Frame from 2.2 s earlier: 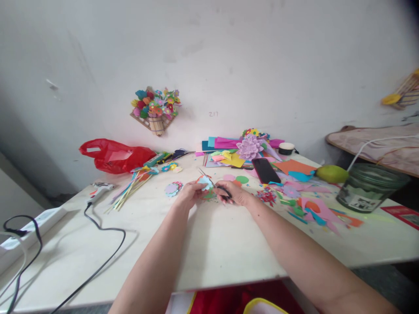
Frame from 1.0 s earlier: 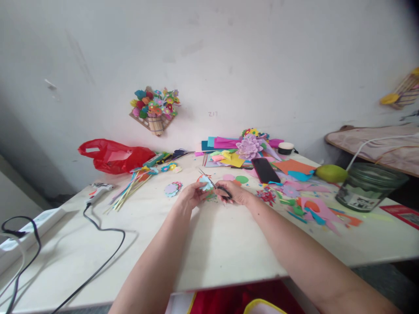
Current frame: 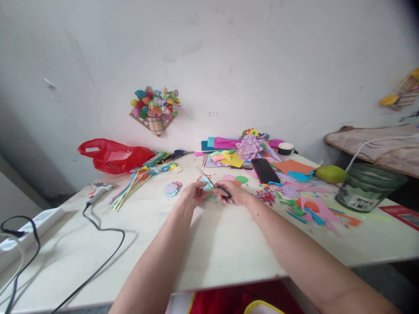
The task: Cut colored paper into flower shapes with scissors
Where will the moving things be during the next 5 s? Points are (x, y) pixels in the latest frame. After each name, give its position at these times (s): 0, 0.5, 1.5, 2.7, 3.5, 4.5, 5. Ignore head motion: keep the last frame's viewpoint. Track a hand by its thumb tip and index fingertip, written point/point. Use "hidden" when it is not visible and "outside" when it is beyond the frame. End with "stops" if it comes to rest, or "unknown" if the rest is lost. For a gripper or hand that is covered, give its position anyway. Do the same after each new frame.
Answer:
black-handled scissors: (215, 186) (215, 186) (214, 185) (221, 181) (222, 180) (220, 180) (215, 183)
left hand: (205, 185)/(203, 183) (205, 185)/(204, 183) (205, 184)/(202, 182) (212, 190)/(211, 188) (214, 186)/(207, 189) (207, 182)/(206, 182) (205, 183)/(202, 184)
right hand: (212, 191)/(215, 192) (215, 192)/(216, 194) (209, 193)/(212, 192) (214, 185)/(217, 178) (216, 185)/(218, 177) (213, 185)/(214, 181) (214, 188)/(216, 192)

